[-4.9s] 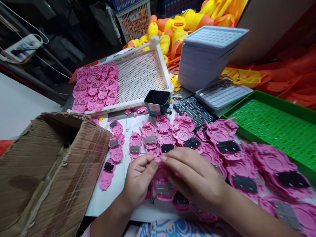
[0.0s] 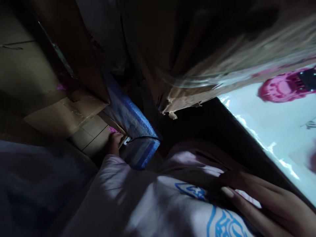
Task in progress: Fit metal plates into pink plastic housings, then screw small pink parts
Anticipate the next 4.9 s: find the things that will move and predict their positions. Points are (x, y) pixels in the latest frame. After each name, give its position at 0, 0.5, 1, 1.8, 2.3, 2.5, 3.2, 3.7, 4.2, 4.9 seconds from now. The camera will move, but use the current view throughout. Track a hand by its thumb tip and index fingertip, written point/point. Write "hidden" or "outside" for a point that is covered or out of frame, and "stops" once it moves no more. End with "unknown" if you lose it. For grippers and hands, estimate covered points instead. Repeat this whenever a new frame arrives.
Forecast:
pink housing with black plate: (291, 86) (291, 86) (291, 86) hidden hidden hidden hidden outside outside outside
small pink plastic parts: (113, 130) (116, 128) (120, 126) hidden hidden hidden hidden hidden hidden hidden

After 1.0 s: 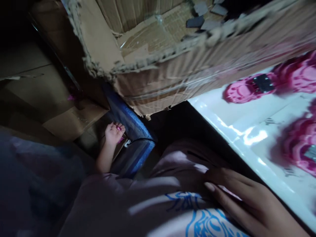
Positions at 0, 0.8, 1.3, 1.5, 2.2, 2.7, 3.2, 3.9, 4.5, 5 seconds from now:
pink housing with black plate: (252, 88) hidden hidden hidden outside outside outside outside hidden hidden

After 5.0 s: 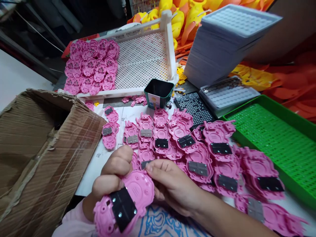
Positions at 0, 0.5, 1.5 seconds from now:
pink housing with black plate: (125, 203) (147, 159) (145, 154)
right hand: (145, 165)/(148, 183) (173, 150)/(168, 148) (173, 149)/(165, 151)

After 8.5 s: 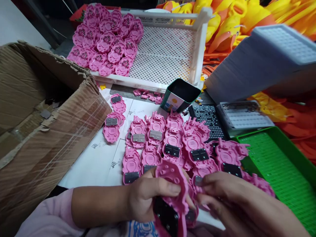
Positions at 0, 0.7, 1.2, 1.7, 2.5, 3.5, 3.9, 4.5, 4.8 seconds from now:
pink housing with black plate: (170, 196) (184, 209) (179, 215) (184, 223) (214, 212) (202, 207) (199, 212) (202, 228) hidden
small pink plastic parts: hidden hidden hidden hidden (233, 185) (195, 172) (183, 168) hidden hidden
left hand: (176, 189)/(188, 188) (192, 205)/(176, 208) (185, 206)/(169, 222) (187, 210)/(174, 227) (188, 177)/(180, 184) (183, 174)/(180, 180) (194, 183)/(187, 193) (179, 174)/(178, 195) (180, 189)/(173, 205)
right hand: (204, 192)/(205, 199) (194, 180)/(195, 192) (189, 192)/(183, 198) (188, 191)/(188, 204) (227, 190)/(244, 182) (200, 176)/(195, 169) (193, 180)/(191, 177) (185, 191)/(183, 184) (204, 220)/(179, 197)

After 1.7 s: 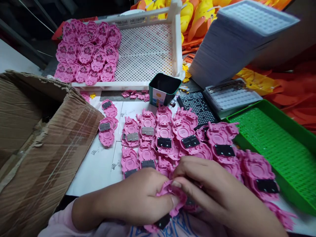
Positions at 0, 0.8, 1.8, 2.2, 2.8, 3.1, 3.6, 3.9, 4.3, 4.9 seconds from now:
pink housing with black plate: (167, 204) (167, 183) (165, 183) (166, 188) (162, 199) (167, 189) hidden (184, 201) (183, 209) (102, 192)
small pink plastic parts: hidden (203, 163) (174, 158) (164, 157) hidden hidden hidden hidden hidden hidden
left hand: (179, 195)/(168, 212) (171, 164)/(168, 172) (169, 163)/(169, 169) (178, 169)/(175, 179) (161, 163)/(167, 183) (161, 176)/(161, 192) (158, 195)/(154, 192) (161, 223)/(155, 192) (175, 205)/(161, 196) (106, 158)/(101, 175)
right hand: (177, 177)/(179, 190) (200, 169)/(210, 158) (183, 161)/(174, 155) (176, 166)/(170, 164) (170, 178)/(166, 171) (183, 199)/(164, 184) (167, 201)/(165, 184) (172, 198)/(167, 194) (173, 189)/(172, 192) (156, 209)/(156, 215)

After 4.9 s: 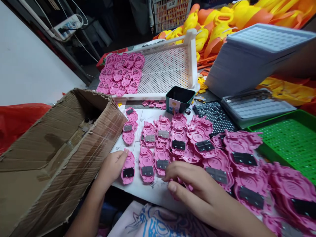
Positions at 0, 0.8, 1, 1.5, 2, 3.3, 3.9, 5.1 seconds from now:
pink housing with dark grey metal plate: (128, 133) (127, 131) (131, 127) (157, 124) (169, 127) (197, 173) (184, 165) (188, 200)
left hand: (128, 151)/(123, 165) (130, 138)/(124, 143) (131, 137)/(126, 139) (163, 132)/(169, 142) (176, 141)/(182, 150) (201, 173)/(199, 169) (189, 174)/(186, 175) (188, 212)/(201, 210)
right hand: (168, 182)/(168, 190) (168, 184)/(175, 197) (169, 176)/(175, 189) (182, 167)/(177, 162) (178, 158)/(175, 149) (231, 185)/(227, 179) (199, 144)/(201, 153) (195, 198)/(196, 193)

